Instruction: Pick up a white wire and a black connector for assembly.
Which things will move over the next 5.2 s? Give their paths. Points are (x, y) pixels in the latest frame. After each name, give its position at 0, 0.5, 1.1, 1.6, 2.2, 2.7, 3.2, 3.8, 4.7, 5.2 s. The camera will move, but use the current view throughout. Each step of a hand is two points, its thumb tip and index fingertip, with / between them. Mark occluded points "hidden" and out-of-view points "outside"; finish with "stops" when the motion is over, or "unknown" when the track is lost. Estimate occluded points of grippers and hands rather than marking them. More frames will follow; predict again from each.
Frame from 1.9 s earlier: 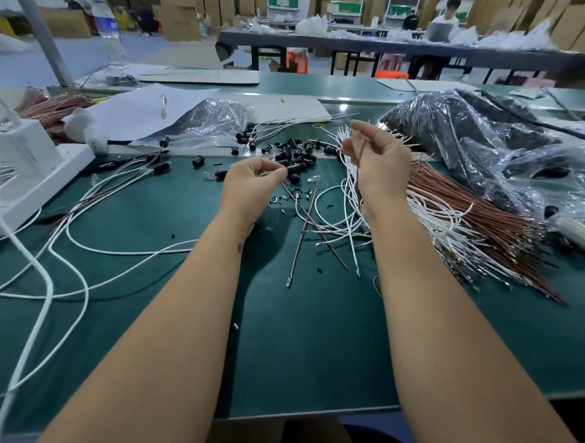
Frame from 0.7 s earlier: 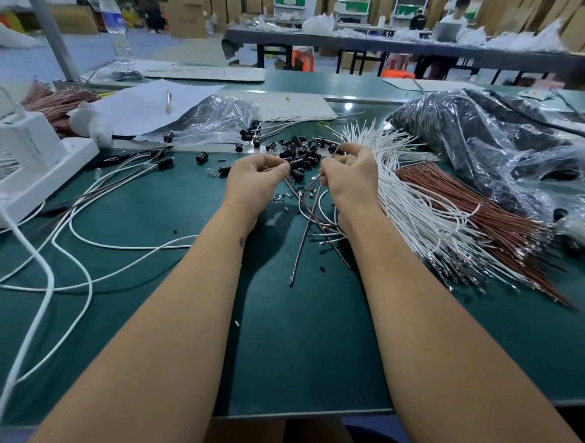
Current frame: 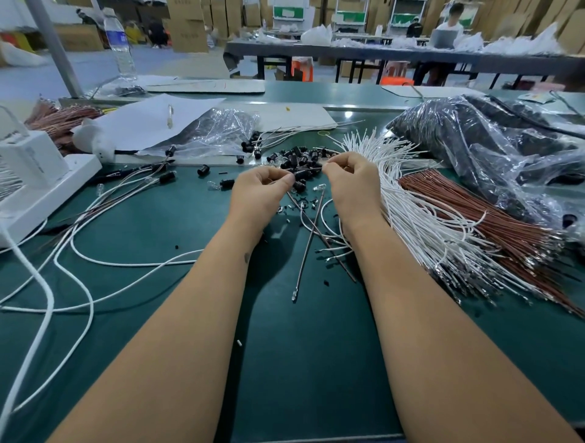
black socket connector: (303, 174) (298, 174) (302, 172) (332, 165) (292, 169) (291, 168) (301, 171) (301, 170) (302, 168) (218, 165)
white wire: (323, 212) (323, 213) (306, 217) (159, 266) (150, 270) (150, 269) (151, 273) (150, 275) (143, 285) (118, 283)
brown wire: hidden hidden hidden (277, 169) (193, 236) (194, 239) (193, 243) (192, 247) hidden hidden
left hand: (293, 175)/(294, 178) (289, 176)/(289, 176) (291, 172)/(296, 170) (231, 176)/(236, 169) (276, 173)/(286, 162) (278, 174)/(281, 170) (287, 180)/(291, 182) (289, 176)/(291, 186) (300, 186)/(302, 184) (211, 174)/(212, 175)
right hand: (323, 162)/(321, 165) (323, 167)/(320, 166) (303, 177)/(295, 159) (329, 161)/(328, 159) (299, 177)/(305, 159) (317, 160)/(313, 166) (321, 164)/(318, 161) (315, 163)/(310, 162) (309, 166)/(303, 162) (318, 170)/(304, 165)

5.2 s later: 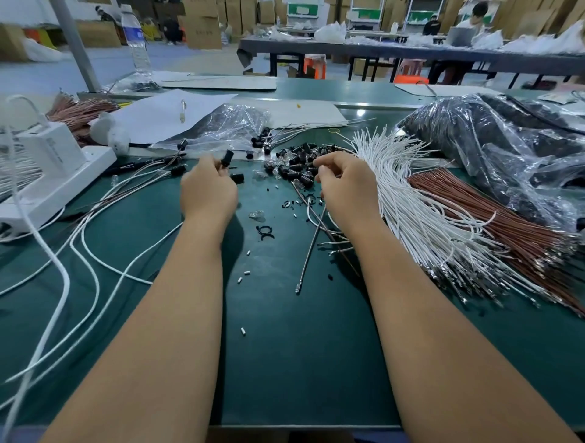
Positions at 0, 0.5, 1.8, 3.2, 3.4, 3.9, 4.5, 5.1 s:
black socket connector: (227, 159) (254, 156) (311, 169) (304, 175) (308, 178) (307, 177) stops
white wire: (128, 270) (144, 285) (167, 284) (188, 256) stops
small clear bulb: (257, 216) (255, 215) (323, 169) (318, 167) (322, 162) (318, 170) hidden hidden
left hand: (219, 168)/(221, 169) (253, 171)/(259, 174) (304, 178)/(306, 182) (295, 182)/(299, 182) (298, 183)/(302, 183) (299, 183)/(300, 184) stops
right hand: (324, 166)/(311, 161) (259, 217)/(251, 204) (331, 174)/(329, 164) (325, 161)/(319, 161) (327, 155)/(322, 160) (319, 159)/(321, 161) (315, 168)/(317, 171) (313, 176)/(316, 181)

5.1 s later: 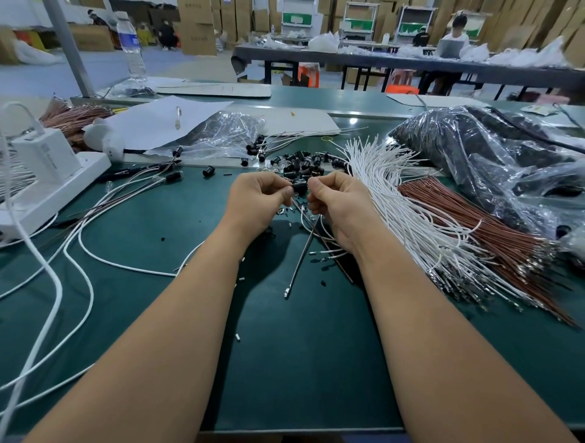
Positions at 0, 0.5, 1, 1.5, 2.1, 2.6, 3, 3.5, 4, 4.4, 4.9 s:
black socket connector: (300, 187) (303, 185) (305, 182) (300, 181) (300, 184) (303, 184) (306, 186) (306, 187) (302, 176) (304, 176) (245, 178)
white wire: (186, 261) (188, 261) (186, 264) (190, 259) (189, 259) (192, 257) (191, 257) (196, 253) (64, 384) (194, 260) (168, 266)
left hand: (291, 190)/(292, 191) (295, 189)/(296, 189) (295, 186)/(297, 189) (288, 186)/(295, 186) (291, 188)/(296, 188) (294, 188)/(297, 189) (298, 188)/(298, 195) (298, 190)/(298, 193) (294, 180)/(295, 190) (297, 178)/(298, 186) (196, 156)/(198, 156)
right hand: (308, 183)/(311, 188) (313, 180)/(316, 185) (333, 170)/(323, 178) (323, 181)/(318, 172) (316, 184)/(313, 175) (312, 174)/(316, 179) (315, 178)/(318, 182) (313, 181)/(315, 187) (325, 169)/(308, 172) (312, 176)/(314, 172) (323, 172)/(321, 167)

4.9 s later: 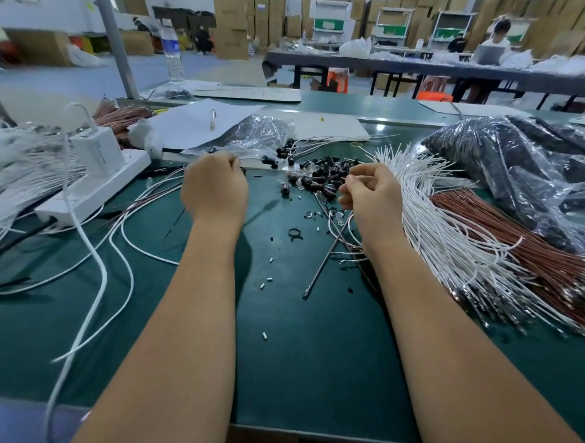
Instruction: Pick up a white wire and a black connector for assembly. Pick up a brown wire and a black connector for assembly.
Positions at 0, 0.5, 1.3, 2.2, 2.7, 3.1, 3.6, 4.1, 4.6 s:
black socket connector: (273, 180) (217, 179) stops
white wire: (197, 261) (174, 264) stops
brown wire: (175, 222) (153, 211) stops
white wire: hidden hidden hidden (346, 160) (332, 167) (332, 180) (373, 309) (377, 312) (366, 316)
left hand: (228, 157)/(230, 157) (282, 189)/(279, 162) (319, 184)/(335, 186) (323, 167)/(338, 166) (320, 171)/(324, 166) (325, 179)/(328, 186) (322, 193)/(319, 198) (311, 176)/(303, 186) (310, 172)/(301, 188)
right hand: (351, 178)/(350, 173) (359, 181)/(349, 176) (406, 204)/(407, 200) (368, 158)/(362, 164) (344, 171)/(342, 151) (345, 175)/(335, 184) (344, 181)/(331, 179) (329, 184)/(326, 188) (342, 185)/(331, 186)

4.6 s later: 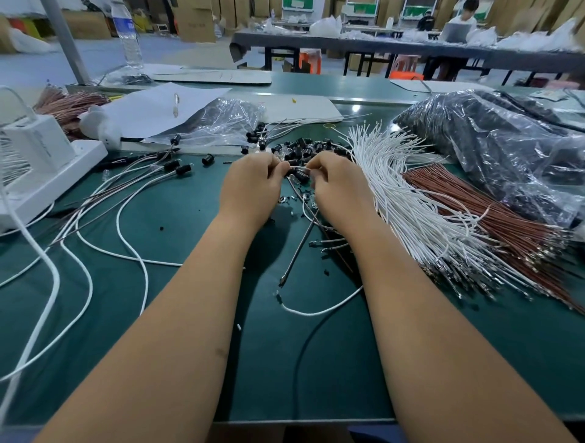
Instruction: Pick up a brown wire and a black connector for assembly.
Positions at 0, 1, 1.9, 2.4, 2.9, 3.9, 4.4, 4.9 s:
white wire: (347, 299) (351, 302) (349, 297) (348, 297) (348, 296) (347, 288) (210, 187) (271, 157)
black socket connector: hidden hidden (285, 159) (289, 161) (290, 163) (315, 156) (308, 164) (313, 162)
left hand: (282, 156)/(275, 174) (264, 156)/(271, 157) (276, 169)/(283, 159) (281, 168)/(285, 159) (281, 166)/(285, 160) (273, 146)/(273, 163) (271, 161)/(286, 133) (230, 165)/(245, 149)
right hand: (316, 168)/(305, 170) (314, 167)/(301, 169) (317, 157)/(308, 155) (312, 161)/(301, 158) (317, 163)/(306, 159) (315, 156)/(315, 151) (308, 166)/(307, 161) (318, 163)/(317, 158)

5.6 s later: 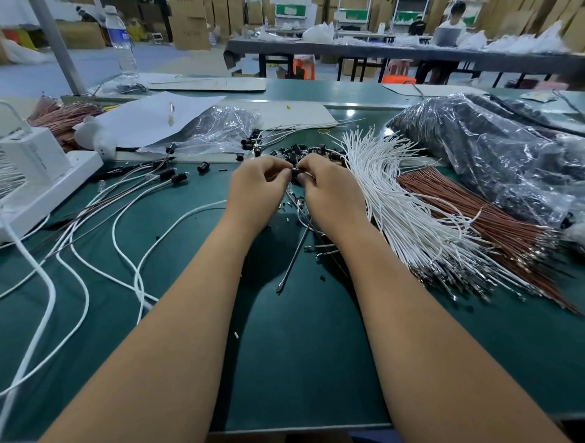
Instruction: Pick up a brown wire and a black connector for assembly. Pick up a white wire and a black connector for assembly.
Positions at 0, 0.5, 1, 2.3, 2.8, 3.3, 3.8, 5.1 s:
white wire: (178, 220) (178, 220) (179, 221) (173, 233) (172, 240) (185, 242) (224, 247) (240, 253)
black socket connector: (295, 174) (284, 167) (289, 166) (300, 160) (298, 166) (315, 165) (371, 162) (376, 173)
left hand: (286, 171)/(292, 167) (273, 165)/(276, 164) (278, 165)/(281, 167) (293, 163)/(294, 165) (287, 166)/(295, 168) (308, 165)/(311, 168) (358, 162)/(361, 168) (360, 171)/(364, 178)
right hand: (301, 172)/(297, 169) (304, 166)/(305, 166) (316, 162)/(309, 161) (315, 158)/(305, 154) (305, 164)/(300, 162) (322, 152)/(318, 154) (446, 182)/(430, 171) (469, 124)/(452, 115)

